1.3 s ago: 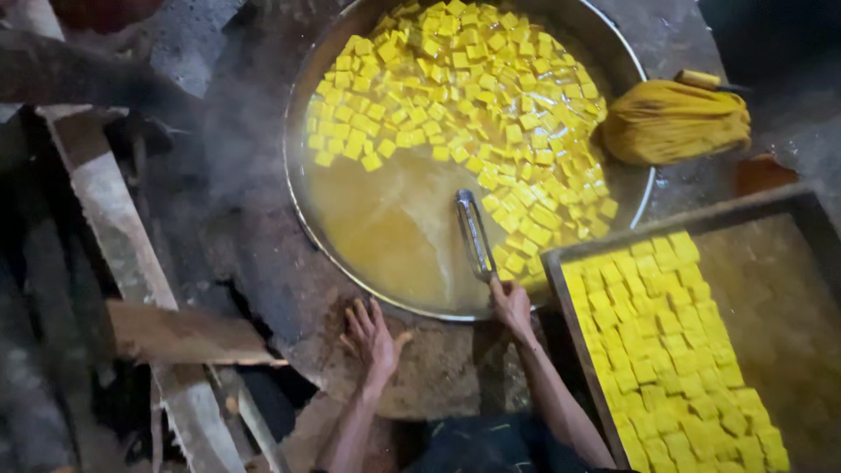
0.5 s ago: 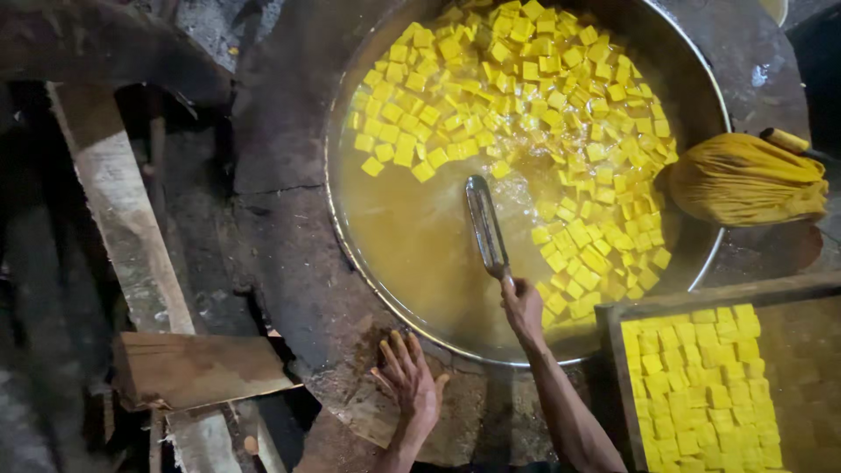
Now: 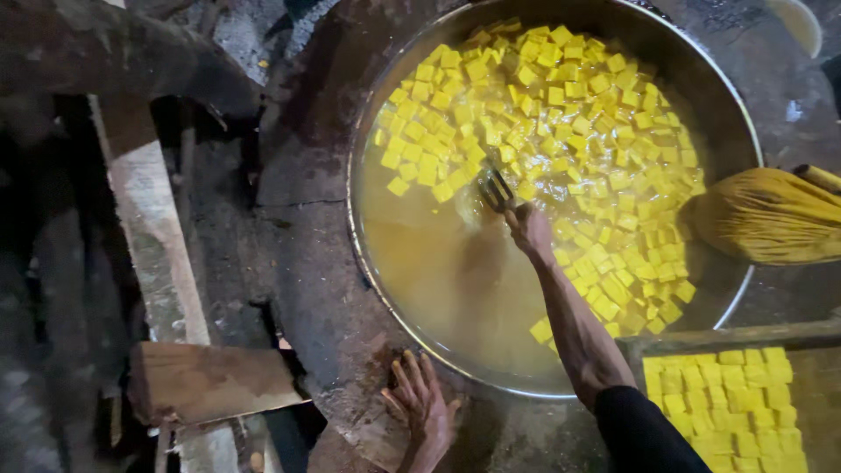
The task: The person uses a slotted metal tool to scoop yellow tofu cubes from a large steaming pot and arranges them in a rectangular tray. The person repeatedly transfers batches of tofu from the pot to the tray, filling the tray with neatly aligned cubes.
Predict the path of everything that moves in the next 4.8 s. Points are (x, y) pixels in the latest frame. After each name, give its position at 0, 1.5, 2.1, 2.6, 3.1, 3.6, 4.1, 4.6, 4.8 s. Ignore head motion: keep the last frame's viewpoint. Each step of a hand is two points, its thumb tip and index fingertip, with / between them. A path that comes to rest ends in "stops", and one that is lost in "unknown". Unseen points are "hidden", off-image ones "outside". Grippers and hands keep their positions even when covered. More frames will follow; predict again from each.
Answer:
slotted metal spatula: (493, 188) (470, 236) outside outside outside (605, 306) (485, 238) (472, 185) (501, 241)
batch of yellow tofu cubes: hidden (456, 221) outside (814, 428) hidden hidden hidden hidden hidden
batch of yellow tofu cubes: hidden hidden hidden hidden hidden hidden hidden (468, 153) (501, 228)
left hand: (461, 404)/(422, 355) (448, 409)/(412, 361) (580, 372)/(574, 341) (779, 391)/(819, 380) (784, 439)/(812, 428) (454, 369)/(427, 331) (432, 403)/(391, 353) (433, 412)/(393, 361) (434, 410)/(393, 360)
right hand: (507, 214)/(515, 216) (518, 290)/(524, 284) outside outside outside (618, 406)/(617, 401) (492, 261)/(500, 277) (487, 243)/(486, 246) (519, 297)/(519, 297)

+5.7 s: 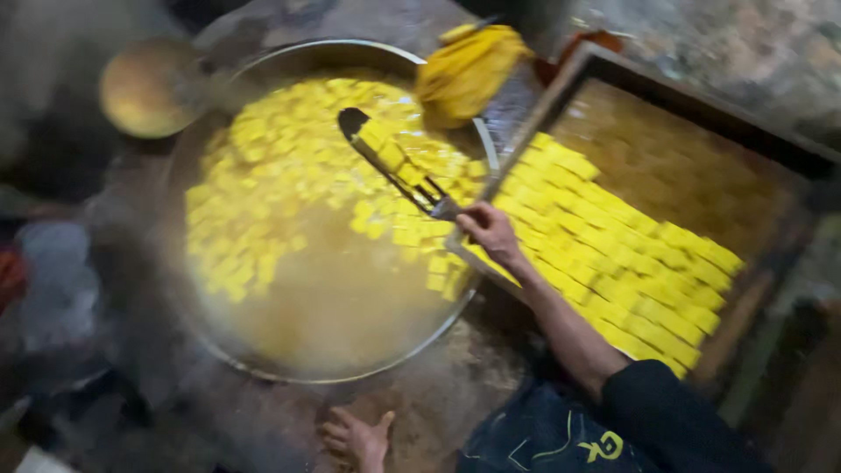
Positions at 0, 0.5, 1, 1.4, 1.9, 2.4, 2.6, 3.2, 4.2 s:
slotted metal spatula: (397, 167) (690, 216) (705, 236) (596, 192) (368, 267) (298, 226) (345, 250) (301, 238) (698, 247)
batch of yellow tofu cubes: (390, 152) (680, 202) (629, 216) hidden hidden hidden hidden hidden hidden
batch of yellow tofu cubes: hidden hidden hidden hidden hidden (278, 212) (332, 239) (282, 237) (685, 238)
left hand: (389, 411)/(332, 407) (500, 276)/(483, 252) (619, 204)/(623, 192) (497, 273)/(490, 259) (376, 383)/(325, 379) (378, 384)/(326, 381) (381, 381)/(328, 378) (381, 384)/(328, 378) (537, 256)/(526, 232)
right hand: (463, 219)/(462, 214) (736, 272)/(752, 266) (739, 303)/(754, 299) (640, 266)/(644, 262) (404, 284)/(417, 285) (342, 257)/(350, 257) (388, 274)/(395, 274) (342, 243)/(351, 239) (766, 313)/(778, 304)

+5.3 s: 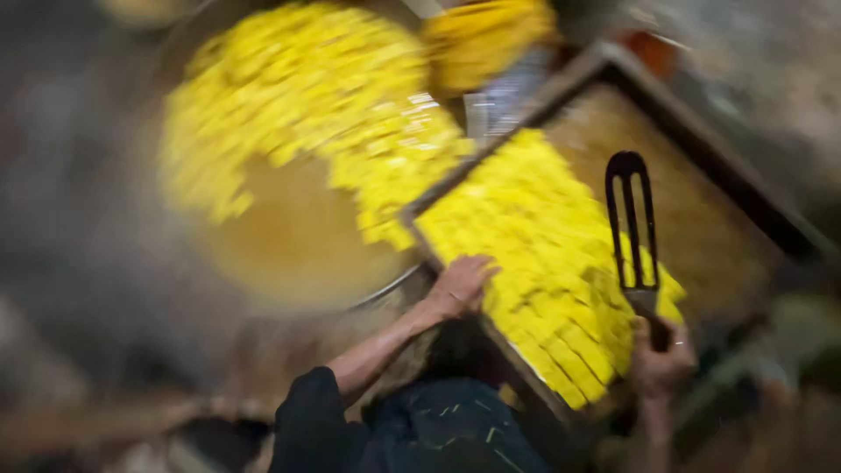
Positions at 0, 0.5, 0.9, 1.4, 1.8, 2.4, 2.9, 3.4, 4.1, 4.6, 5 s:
slotted metal spatula: (633, 234) (335, 176) (287, 118) (608, 241) (758, 347) (716, 283) (359, 210) (348, 138) (306, 127) (333, 106) (597, 153)
yellow tofu cube: hidden hidden (272, 92) (600, 195) (714, 290) hidden hidden hidden hidden hidden hidden
batch of yellow tofu cubes: hidden hidden hidden hidden hidden hidden hidden (350, 115) (302, 128) (336, 103) (590, 142)
left hand: (477, 285)/(490, 269) (314, 315)/(276, 291) (314, 317)/(272, 295) (386, 255)/(370, 230) (603, 285)/(608, 258) (624, 334)/(640, 326) (317, 325)/(266, 305) (326, 321)/(275, 304) (339, 321)/(288, 301) (333, 324)/(284, 299) (342, 255)/(311, 232)
right hand: (639, 320)/(656, 320) (352, 195)/(368, 198) (330, 169)/(335, 170) (623, 322)/(632, 321) (743, 420)/(760, 432) (691, 366)/(694, 372) (384, 239)/(390, 250) (353, 183)/(361, 185) (332, 133)/(345, 128) (392, 152)/(395, 152) (621, 203)/(634, 206)

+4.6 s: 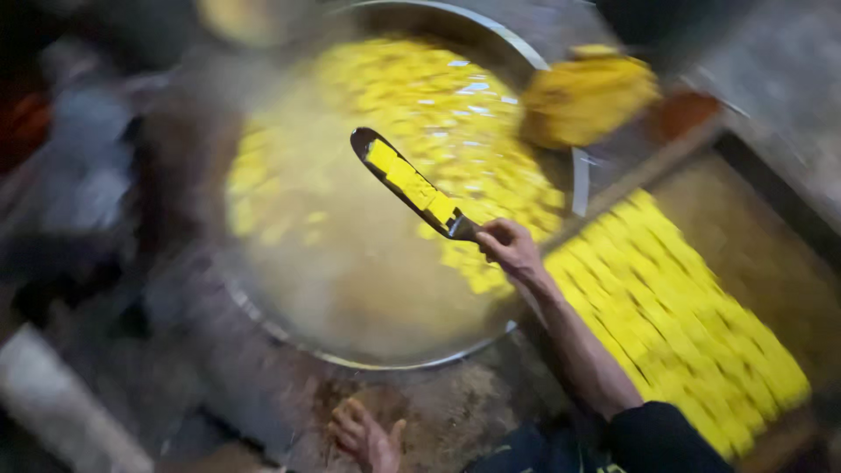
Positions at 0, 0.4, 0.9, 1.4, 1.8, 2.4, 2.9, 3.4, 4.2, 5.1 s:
slotted metal spatula: (414, 188) (705, 234) (729, 251) (766, 236) (439, 263) (435, 207) (393, 220) (329, 200) (696, 248) outside
batch of yellow tofu cubes: (410, 181) (695, 222) (691, 231) hidden hidden hidden hidden hidden hidden hidden
batch of yellow tofu cubes: hidden hidden hidden hidden hidden hidden (373, 204) (306, 180) (678, 211) (699, 248)
left hand: (403, 420)/(348, 395) (418, 344)/(383, 320) (654, 250)/(653, 226) (639, 275)/(644, 252) (404, 410)/(349, 390) (409, 406)/(355, 380) (409, 407)/(356, 379) (408, 404)/(354, 375) (412, 351)/(379, 329) (673, 237)/(688, 210)
right hand: (481, 236)/(480, 234) (743, 291)/(752, 291) (754, 314)/(771, 313) (752, 316)/(753, 322) (487, 304)/(491, 309) (446, 223)/(459, 219) (433, 252)/(442, 255) (365, 226)/(373, 229) (737, 318)/(746, 314) (840, 407)/outside

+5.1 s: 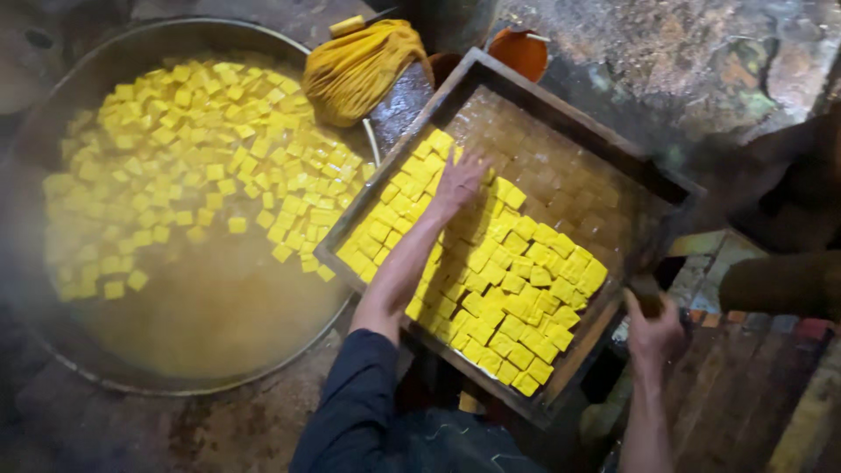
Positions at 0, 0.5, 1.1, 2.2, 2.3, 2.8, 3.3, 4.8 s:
slotted metal spatula: (644, 289) hidden hidden hidden (652, 350) (445, 207) (262, 277) (188, 182)
rectangular wooden tray: (507, 233) (525, 227) (504, 228) (516, 248) (514, 246) (484, 229) stops
left hand: (476, 185)/(479, 156) (366, 199)/(362, 210) (370, 205)/(360, 221) (363, 221)/(352, 226) (361, 220)/(348, 218) (306, 265)/(287, 257) (261, 411)/(198, 419) (271, 410)/(204, 415)
right hand: (629, 296)/(650, 294) (623, 331)/(606, 334) (594, 344)/(575, 341) (591, 373)/(581, 376) (609, 373)/(606, 388) (469, 279)/(473, 279) (286, 301)/(299, 313) (223, 222)/(235, 229)

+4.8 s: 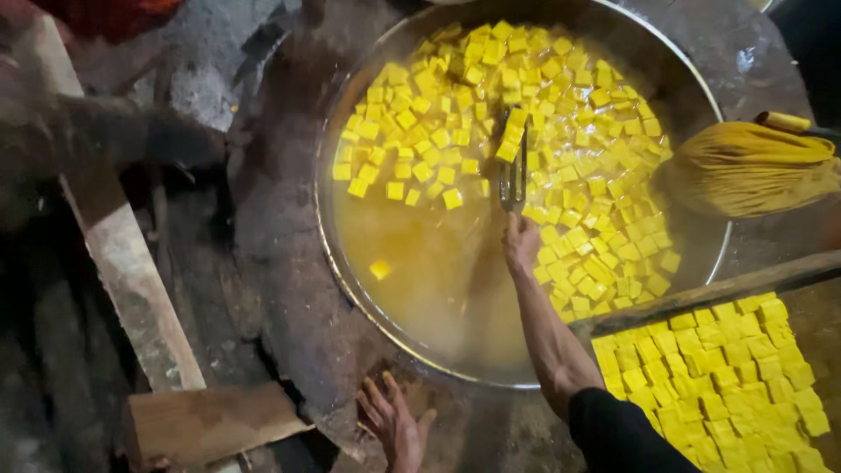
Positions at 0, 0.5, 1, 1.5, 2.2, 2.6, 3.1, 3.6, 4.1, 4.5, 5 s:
slotted metal spatula: (513, 160) (500, 249) (496, 156) (796, 399) outside outside (708, 353) (485, 274) (446, 228) (562, 256) outside
batch of yellow tofu cubes: (511, 135) (491, 239) (489, 139) (786, 376) outside outside hidden hidden hidden hidden hidden
batch of yellow tofu cubes: hidden hidden hidden hidden hidden hidden hidden hidden (421, 190) (555, 236) outside
left hand: (436, 415)/(387, 373) (440, 414)/(390, 372) (432, 422)/(387, 378) (438, 394)/(403, 361) (762, 445)/(773, 422) (796, 442)/(817, 435) (477, 377)/(449, 348) (435, 414)/(389, 376) (440, 416)/(394, 375) (436, 412)/(394, 372) (483, 368)/(459, 330)
right hand: (513, 216)/(511, 226) (521, 297)/(527, 301) (519, 229)/(520, 229) outside outside outside (719, 462)/(711, 458) (506, 303)/(518, 310) (458, 243)/(461, 251) (600, 334)/(594, 330) outside

